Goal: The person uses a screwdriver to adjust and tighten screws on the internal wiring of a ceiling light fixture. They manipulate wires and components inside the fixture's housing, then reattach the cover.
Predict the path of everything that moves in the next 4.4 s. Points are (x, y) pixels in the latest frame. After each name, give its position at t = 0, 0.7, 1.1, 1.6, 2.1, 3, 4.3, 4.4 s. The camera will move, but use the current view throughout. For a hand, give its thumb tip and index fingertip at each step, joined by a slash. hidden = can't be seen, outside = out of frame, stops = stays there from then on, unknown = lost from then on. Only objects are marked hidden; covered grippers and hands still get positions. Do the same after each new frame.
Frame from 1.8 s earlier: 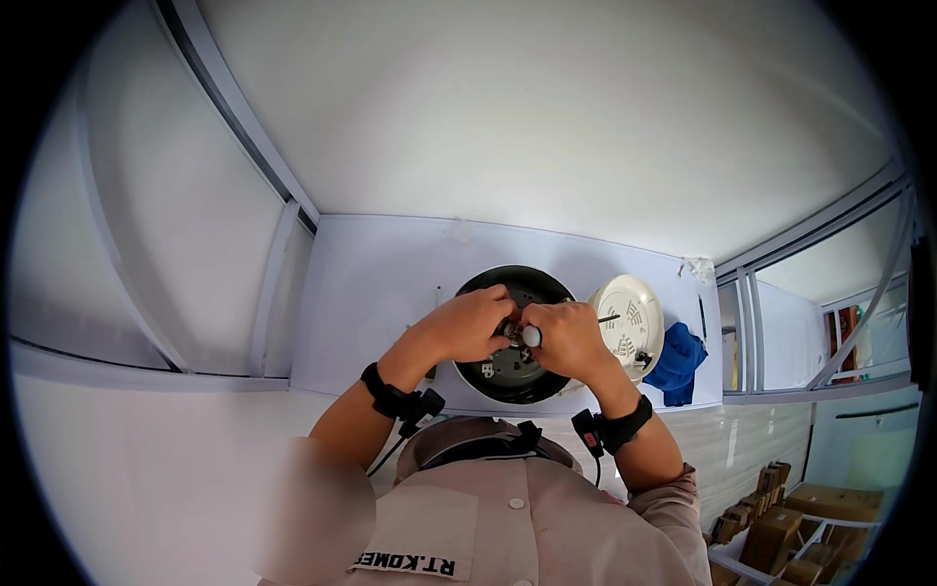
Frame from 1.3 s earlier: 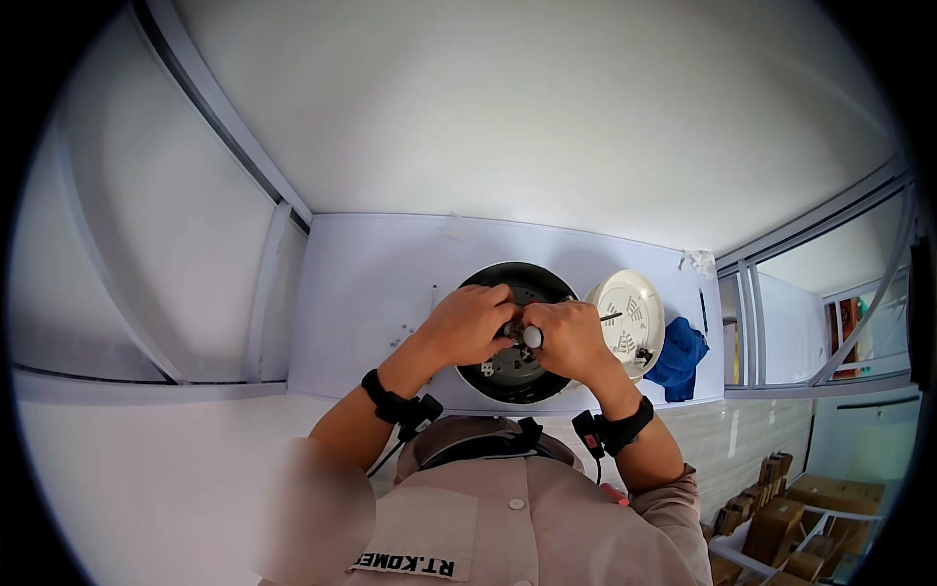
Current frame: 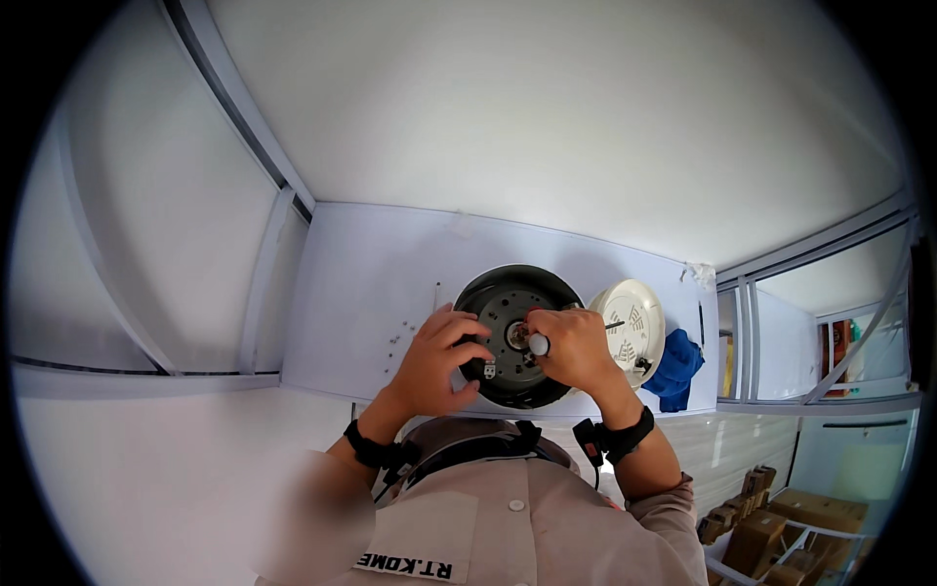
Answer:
grey-handled screwdriver: (540, 343) (534, 340) (529, 335) (521, 326) (515, 332) (575, 374) (582, 436) (574, 435)
small white terminal block: (489, 368) (489, 358) (493, 362) (493, 364) (494, 362) (492, 362) (476, 353) (472, 350)
left hand: (476, 377)/(485, 362) (491, 368)/(486, 354) (494, 372)/(491, 358) (492, 369)/(496, 356) (489, 369)/(493, 357) (483, 372)/(497, 331) (495, 366)/(489, 349) (492, 365)/(486, 349)
right hand: (540, 343)/(536, 335) (536, 338)/(532, 331) (533, 337)/(530, 329) (527, 333)/(526, 321) (523, 331)/(522, 327) (553, 358)/(562, 352) (554, 403)/(558, 378) (546, 402)/(549, 377)

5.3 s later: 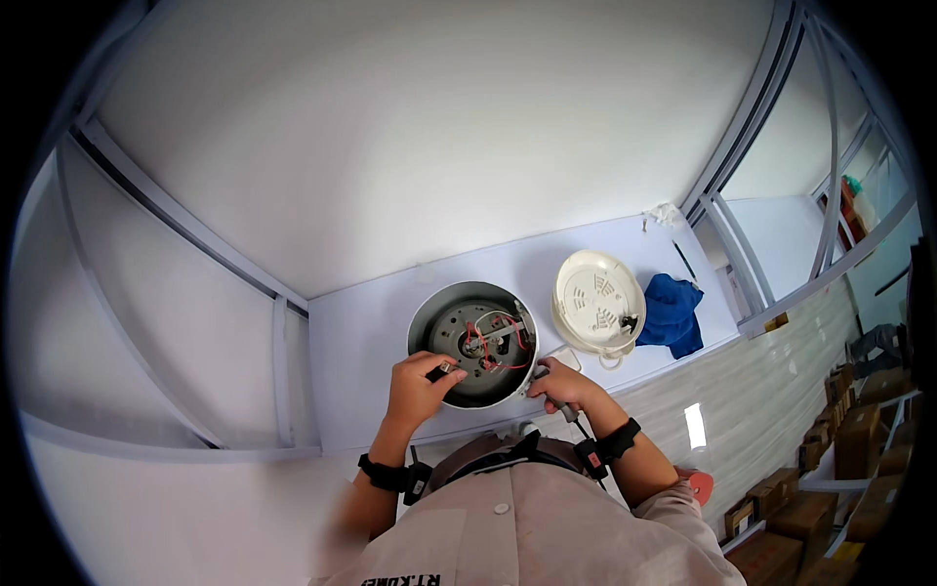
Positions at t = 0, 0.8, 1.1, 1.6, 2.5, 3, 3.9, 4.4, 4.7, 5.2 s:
white rice cooker body: (471, 344) (462, 312) (452, 314) (461, 332) (470, 319) (468, 320) (473, 331) (474, 338) stops
grey-handled screwdriver: (567, 410) (563, 355) (543, 359) (497, 417) (497, 343) (494, 340) (500, 374) (520, 360) (536, 358) (534, 347)
small white terminal block: (445, 368) (398, 346) hidden hidden hidden hidden hidden hidden hidden hidden
left hand: (462, 374)/(453, 363) (412, 343)/(412, 334) (419, 338)/(424, 322) (423, 340)/(445, 332) (450, 339)/(471, 331) (450, 338)/(475, 332) (457, 347)/(485, 346) (463, 353)/(488, 348) (464, 363)/(487, 352) (448, 376)/(472, 359)
right hand: (529, 392)/(533, 367) (539, 357)/(529, 296) (522, 375)/(518, 285) (490, 429)/(446, 331) (480, 358)/(461, 306) (478, 352)/(461, 297) (497, 384)/(471, 319) (509, 373)/(483, 312) (522, 373)/(496, 315) (516, 364)/(495, 311)

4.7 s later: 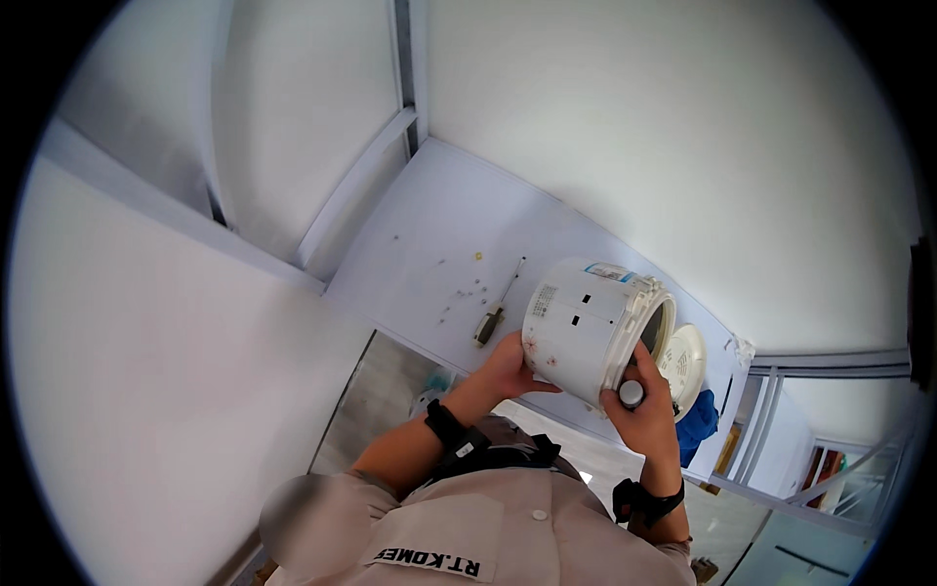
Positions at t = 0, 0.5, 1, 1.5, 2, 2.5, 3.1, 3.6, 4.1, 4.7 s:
white rice cooker body: (594, 334) (595, 331) (590, 328) (593, 327) (594, 325) (576, 315) (574, 335) (576, 346) (571, 344) (568, 344)
grey-handled screwdriver: (631, 394) (638, 384) (608, 380) (587, 398) (612, 409) (661, 407) (626, 374) (613, 365) (641, 365) (628, 438)
left hand: (539, 326)/(563, 331) (520, 326)/(544, 325) (512, 321)/(538, 323) (509, 314)/(545, 324) (505, 309)/(538, 320) (503, 301)/(539, 314) (505, 312)/(541, 321) (505, 323)/(540, 329) (504, 322)/(538, 327) (499, 318)/(533, 324)
right hand: (607, 394)/(631, 329) (610, 382)/(634, 325) (585, 378)/(605, 327) (573, 398)/(588, 343) (595, 408)/(595, 372) (636, 397)/(646, 367) (599, 370)/(590, 329) (577, 358)/(569, 331) (624, 358)/(641, 323) (605, 460)/(641, 434)

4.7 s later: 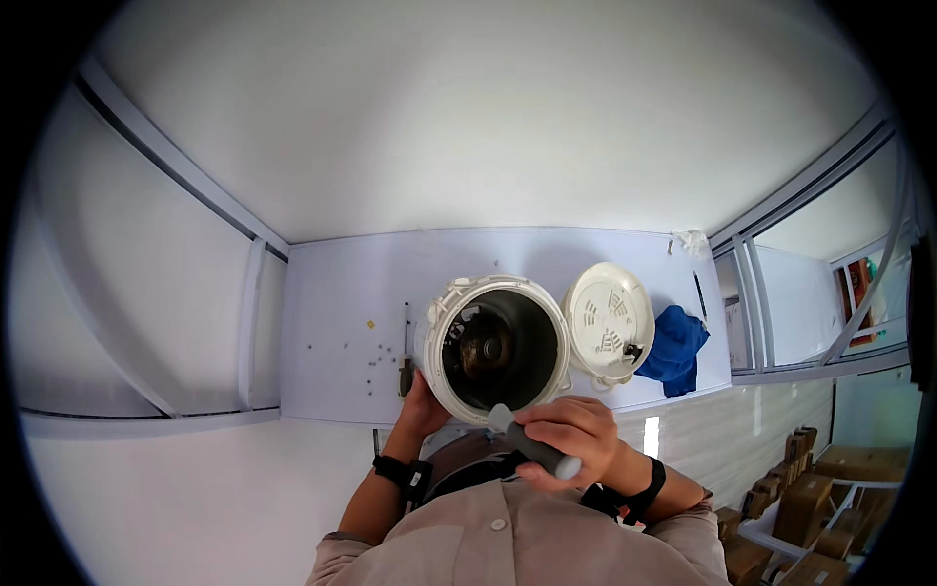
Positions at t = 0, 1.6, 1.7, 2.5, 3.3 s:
grey-handled screwdriver: (524, 437) (487, 398) (487, 396) (490, 386) (497, 387)
right hand: (515, 465)/(531, 429) (493, 424)/(493, 389) (493, 423)/(491, 387) (508, 412)/(510, 377) (504, 407)/(515, 375)

